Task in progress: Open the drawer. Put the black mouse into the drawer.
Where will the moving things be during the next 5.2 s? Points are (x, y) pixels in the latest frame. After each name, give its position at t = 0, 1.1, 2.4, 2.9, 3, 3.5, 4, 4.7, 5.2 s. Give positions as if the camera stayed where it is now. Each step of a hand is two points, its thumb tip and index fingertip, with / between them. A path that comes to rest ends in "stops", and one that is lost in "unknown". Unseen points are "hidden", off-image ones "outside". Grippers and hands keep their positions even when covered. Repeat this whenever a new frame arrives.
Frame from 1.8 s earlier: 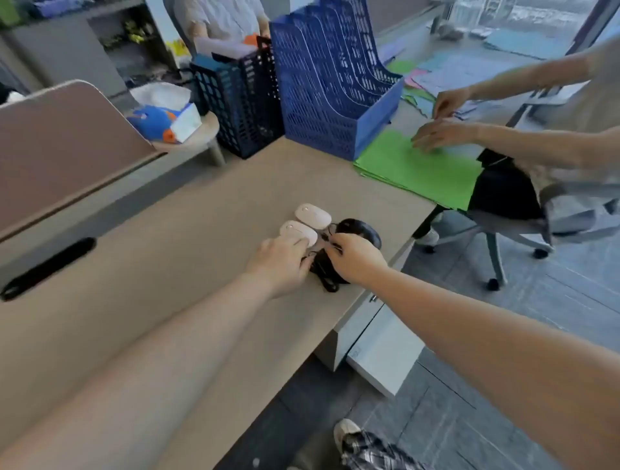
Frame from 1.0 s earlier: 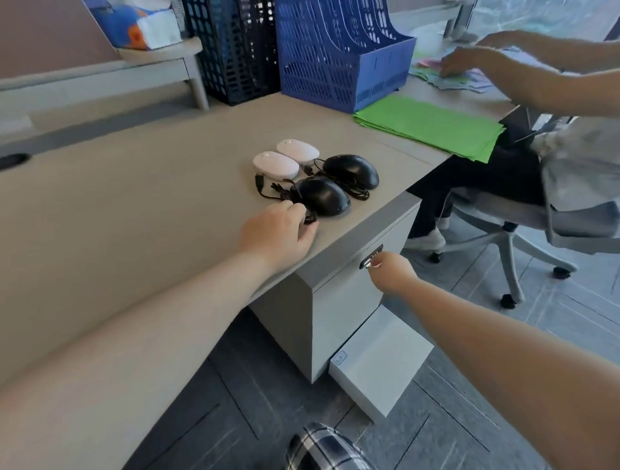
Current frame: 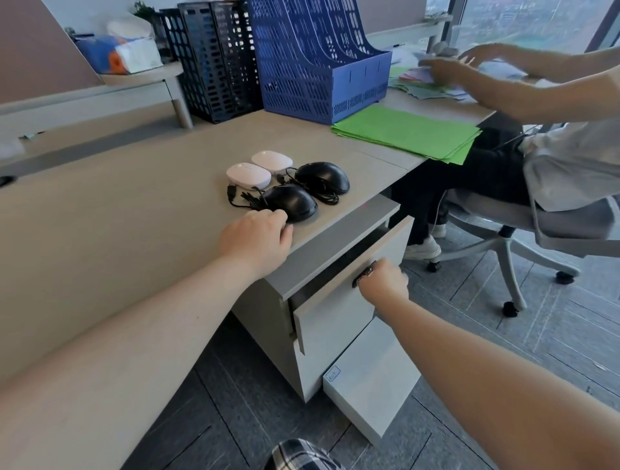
top cabinet drawer with lock: (355, 287) (455, 366) (468, 361) stops
black wired mouse: (290, 202) (290, 202) (302, 206) (373, 229) (391, 240) (382, 295) (364, 308) stops
black wired mouse: (323, 178) (323, 178) (331, 186) (414, 219) (421, 231) (404, 270) (381, 280) stops
left hand: (289, 219)/(276, 230) (300, 250)/(295, 239) (286, 213)/(301, 190) (347, 236)/(366, 220) (364, 244)/(383, 225) (385, 298)/(388, 284) (369, 324)/(361, 292) (369, 291)/(365, 285) (335, 207)/(330, 202)
right hand: (371, 277)/(374, 271) (434, 306)/(443, 320) (328, 198)/(332, 169) (414, 233)/(414, 209) (421, 244)/(420, 218) (403, 283)/(405, 270) (382, 294)/(383, 268) (391, 258)/(392, 263) (341, 189)/(342, 190)

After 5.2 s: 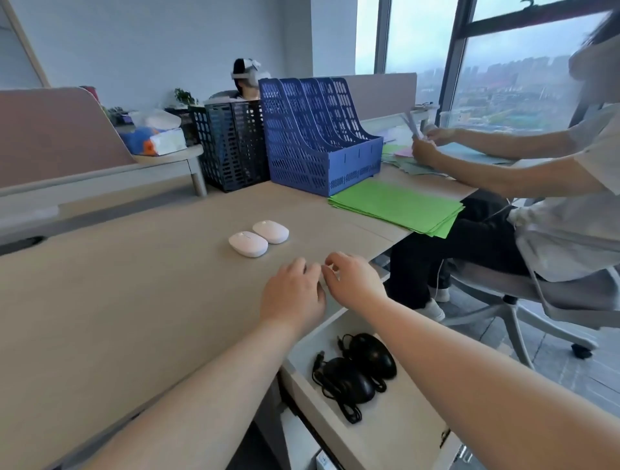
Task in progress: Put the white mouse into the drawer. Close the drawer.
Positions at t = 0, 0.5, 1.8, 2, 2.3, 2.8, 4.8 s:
top cabinet drawer with lock: (451, 448) (451, 448) (451, 448) (451, 448) (451, 448) (451, 448) (374, 378)
white wireless mouse: (248, 243) (250, 243) (311, 294) (341, 315) (382, 380) hidden (327, 368)
white wireless mouse: (270, 231) (270, 231) (347, 287) (377, 311) (412, 355) hidden (350, 351)
left hand: (318, 281)/(314, 276) (269, 251)/(234, 232) (341, 305)/(288, 261) (370, 332)/(319, 285) (413, 406)/(363, 350) (402, 433)/(382, 398) (298, 274)/(277, 260)
right hand: (325, 264)/(328, 264) (280, 243)/(289, 225) (334, 297)/(353, 278) (361, 323)/(376, 302) (408, 371)/(415, 346) (420, 425)/(429, 415) (407, 334)/(406, 333)

